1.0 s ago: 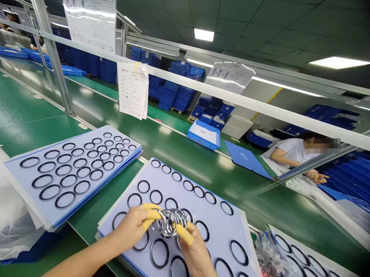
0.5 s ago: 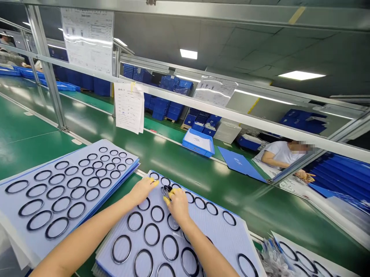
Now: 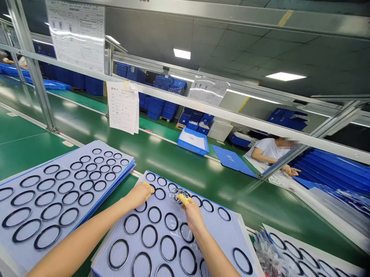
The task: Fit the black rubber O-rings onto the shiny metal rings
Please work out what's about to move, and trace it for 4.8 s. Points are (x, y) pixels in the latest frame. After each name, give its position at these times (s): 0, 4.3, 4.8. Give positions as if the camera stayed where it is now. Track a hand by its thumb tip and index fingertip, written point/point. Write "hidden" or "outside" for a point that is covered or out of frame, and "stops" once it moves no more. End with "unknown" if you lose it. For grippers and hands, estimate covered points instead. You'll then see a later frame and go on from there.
right hand: (178, 193)/(177, 195) outside outside

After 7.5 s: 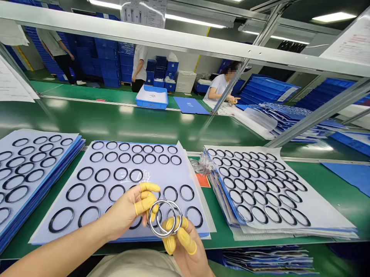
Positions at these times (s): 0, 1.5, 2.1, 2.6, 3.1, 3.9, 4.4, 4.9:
stack of shiny metal rings: (170, 218) (168, 207) (166, 220) (163, 220) (165, 217) (162, 220) (160, 221) (159, 222)
shiny dark metal ring: (136, 175) (152, 199) (154, 219) hidden hidden hidden hidden hidden
shiny dark metal ring: (121, 174) (121, 174) (121, 174) (121, 174) (127, 177) (153, 222) hidden hidden
shiny dark metal ring: (102, 175) (102, 175) (102, 175) (102, 175) (102, 175) (102, 175) (102, 175) (117, 188)
left hand: (159, 196)/(159, 192) (146, 187)/(145, 198) (150, 200)/(148, 212) (132, 184)/(133, 185) (131, 178)/(126, 183) (148, 209)/(142, 219) (114, 181)/(115, 180) (116, 182)/(115, 189)
right hand: (181, 231)/(168, 232) (177, 216)/(170, 214) (174, 231)/(164, 232) (174, 230)/(168, 229) (173, 225)/(169, 225) (166, 237)/(153, 232) unknown

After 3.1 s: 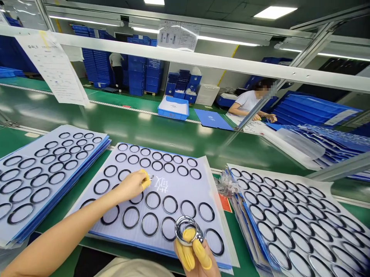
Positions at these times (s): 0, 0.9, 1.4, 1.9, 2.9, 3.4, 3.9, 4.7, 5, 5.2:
stack of shiny metal rings: (188, 231) (187, 233) (184, 234) (182, 234) (175, 238) (174, 235) (172, 232) (180, 235) (178, 237) (177, 241)
shiny dark metal ring: (149, 181) (179, 232) hidden hidden hidden hidden hidden hidden hidden hidden
shiny dark metal ring: (124, 175) (124, 175) (124, 175) (143, 189) (166, 238) hidden hidden hidden hidden hidden
shiny dark metal ring: (110, 171) (110, 171) (110, 171) (110, 171) (110, 171) (110, 171) (135, 181) (172, 232) (173, 237) (172, 241)
left hand: (152, 182)/(147, 186) (174, 217)/(165, 227) (136, 182)/(136, 182) (142, 184)/(139, 191) (165, 218)/(158, 229) (122, 176)/(121, 175) (129, 179)/(129, 186) (168, 214)/(163, 224) (168, 217)/(163, 228) (169, 219)/(163, 230)
right hand: (197, 242)/(191, 241) (193, 252)/(177, 243) unknown

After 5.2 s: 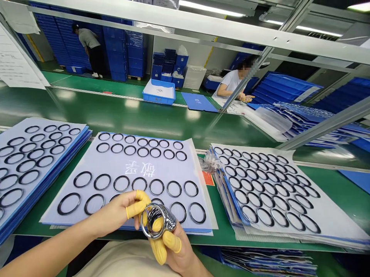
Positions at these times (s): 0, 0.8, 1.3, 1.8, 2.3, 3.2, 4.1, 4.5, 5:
stack of shiny metal rings: (158, 220) (216, 217) (200, 211) (174, 224) (155, 236) (159, 244) (166, 236) (171, 238) (171, 239)
shiny dark metal ring: (191, 189) (191, 189) (185, 207) hidden hidden hidden hidden hidden hidden
left hand: (150, 201)/(146, 212) (196, 191)/(195, 194) (193, 192)/(184, 200) (164, 203)/(164, 210) (153, 225)/(169, 221) (166, 233)/(173, 237) (153, 247)/(148, 260) (153, 258)/(149, 275) (159, 230)/(170, 261)
right hand: (167, 237)/(153, 231) (231, 230)/(219, 231) (209, 223)/(197, 219) (173, 247)/(162, 239) (140, 273)/(136, 266) (139, 271)/(132, 271) (147, 243)/(140, 243) outside/(139, 253) outside/(155, 208)

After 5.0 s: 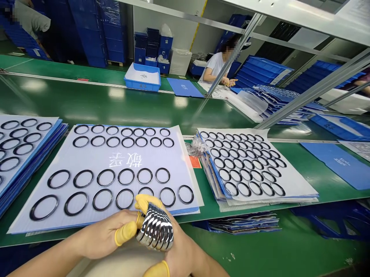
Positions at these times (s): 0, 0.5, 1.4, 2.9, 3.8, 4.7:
stack of shiny metal rings: (155, 229) (154, 226) (152, 226) (143, 224) (143, 217) (141, 218)
left hand: (140, 223)/(156, 249) (151, 223)/(151, 246) (151, 234)/(153, 240) (144, 221)/(127, 237) (141, 214)/(132, 234) (141, 214)/(130, 232)
right hand: outside/(138, 200) outside/(128, 233) outside/(140, 198) outside/(122, 249) (163, 224)/(156, 202) (158, 207)/(151, 189)

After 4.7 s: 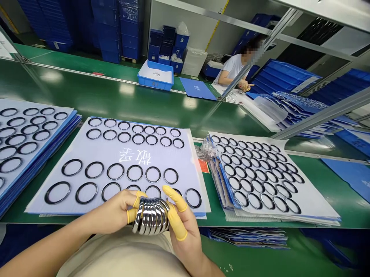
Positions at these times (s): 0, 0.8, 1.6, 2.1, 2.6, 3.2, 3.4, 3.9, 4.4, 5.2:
stack of shiny metal rings: (151, 216) (148, 223) (148, 222) (148, 220) (149, 215) (150, 219) (152, 217) (139, 212) (146, 217) (153, 223)
left hand: (152, 213)/(140, 229) (151, 218)/(133, 230) (148, 214)/(141, 231) (149, 213)/(135, 229) (149, 211)/(134, 226) (149, 214)/(141, 231) (151, 213)/(145, 230) (146, 209)/(154, 217) (148, 212)/(155, 225) (143, 212)/(155, 227)
right hand: (171, 208)/(163, 189) (167, 234)/(163, 200) (167, 234)/(167, 200) (164, 234)/(166, 199) (170, 217)/(172, 194) (154, 238)/(153, 242) (158, 234)/(154, 239) (216, 194)/(219, 192) (211, 182)/(213, 187) (148, 247)/(141, 254)

